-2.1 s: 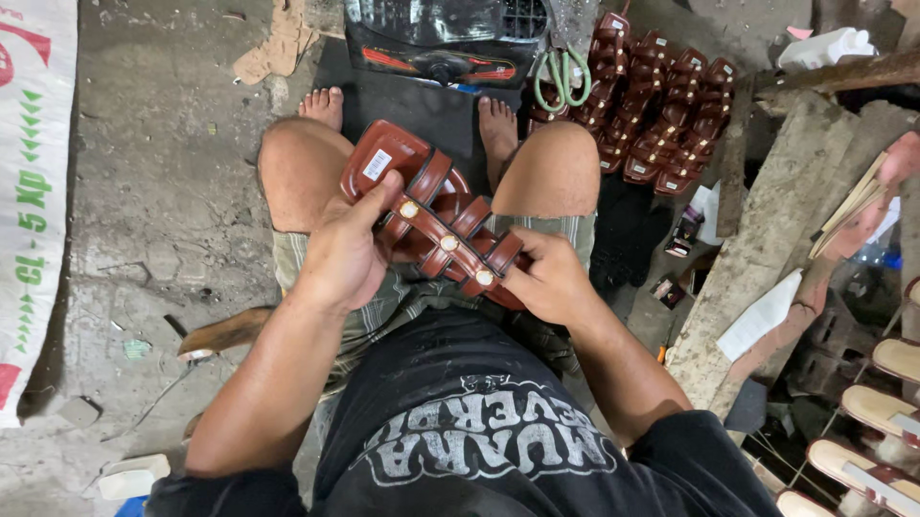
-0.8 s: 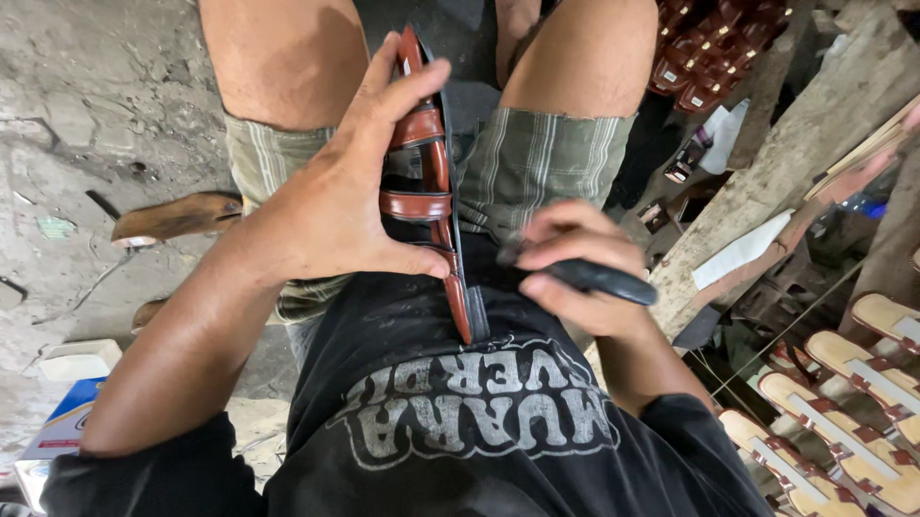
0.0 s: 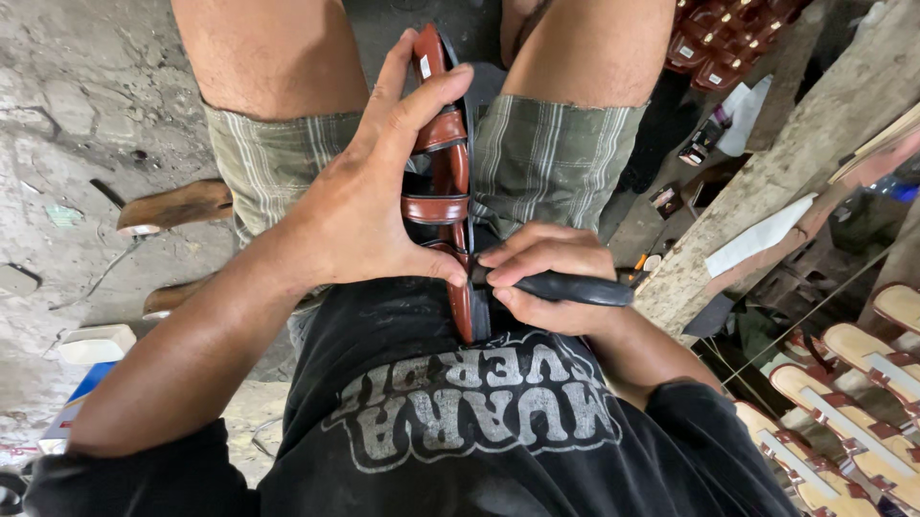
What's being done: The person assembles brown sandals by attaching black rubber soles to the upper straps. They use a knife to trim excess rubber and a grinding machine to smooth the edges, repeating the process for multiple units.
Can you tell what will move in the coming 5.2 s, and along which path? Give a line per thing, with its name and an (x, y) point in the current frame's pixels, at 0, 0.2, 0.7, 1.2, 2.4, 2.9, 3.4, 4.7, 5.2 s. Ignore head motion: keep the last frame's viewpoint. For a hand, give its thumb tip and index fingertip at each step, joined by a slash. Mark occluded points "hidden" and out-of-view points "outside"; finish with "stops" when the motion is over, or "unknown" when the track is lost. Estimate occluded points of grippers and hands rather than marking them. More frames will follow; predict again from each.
brown strapped sandal with black sole: (446, 194) (451, 197) (450, 205) (442, 211) (459, 217) (474, 242) (506, 264) (507, 254) (502, 254)
black-handled knife: (555, 286) (567, 284) (561, 269) (554, 250) (598, 244) (645, 235) (696, 281) (721, 236) (691, 276)
left hand: (457, 283)/(456, 79) (460, 296)/(452, 90) (458, 285)/(470, 113) (450, 251)/(470, 123) (478, 224)/(457, 18) (505, 248)/(505, 59) (533, 288)/(567, 132) (519, 248)/(553, 110) (530, 268)/(561, 103)
right hand: (498, 289)/(499, 276) (511, 292)/(512, 279) (498, 288)/(498, 278) (493, 261)/(498, 247) (519, 246)/(528, 236) (555, 255)/(559, 235) (591, 302)/(600, 287) (613, 267)/(618, 237) (593, 278)/(599, 259)

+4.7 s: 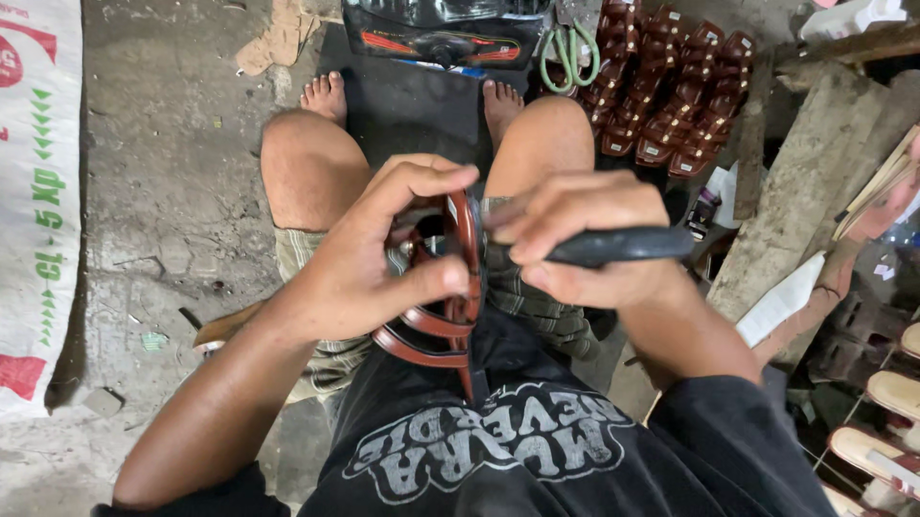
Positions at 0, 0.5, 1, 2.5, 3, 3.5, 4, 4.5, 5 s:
brown strapped sandal with black sole: (451, 284) (448, 285) (435, 251) (450, 307) (449, 303) (450, 300) (429, 246) (438, 252) (439, 254)
black-handled knife: (592, 246) (589, 281) (568, 268) (554, 337) (555, 327) (557, 310) (544, 336) (554, 323) (553, 340)
left hand: (461, 280)/(464, 184) (475, 296)/(465, 178) (463, 270)/(465, 224) (472, 351)/(497, 294) (478, 348)/(503, 306) (490, 365)/(496, 247) (448, 291)/(377, 177) (461, 336)/(433, 202) (475, 347)/(430, 193)
right hand: (525, 281)/(524, 259) (520, 295)/(521, 280) (519, 284)/(517, 267) (509, 354)/(511, 343) (515, 349)/(515, 339) (521, 346)/(508, 331) (476, 324)/(500, 286) (511, 342)/(509, 326) (506, 361)/(508, 348)

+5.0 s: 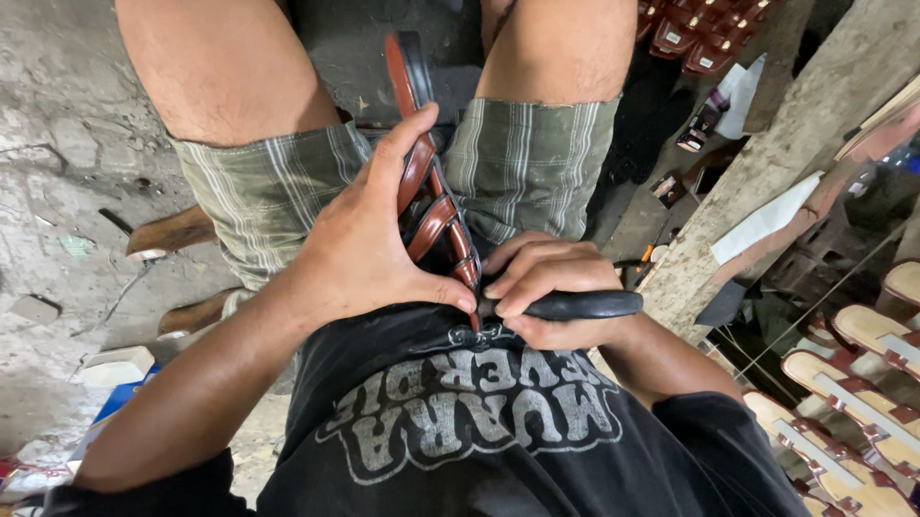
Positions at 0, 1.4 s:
brown strapped sandal with black sole: (431, 194) (476, 208)
black-handled knife: (563, 304) (613, 279)
left hand: (471, 308)/(421, 107) (480, 321)/(479, 154)
right hand: (506, 323)/(510, 310) (545, 322)/(543, 301)

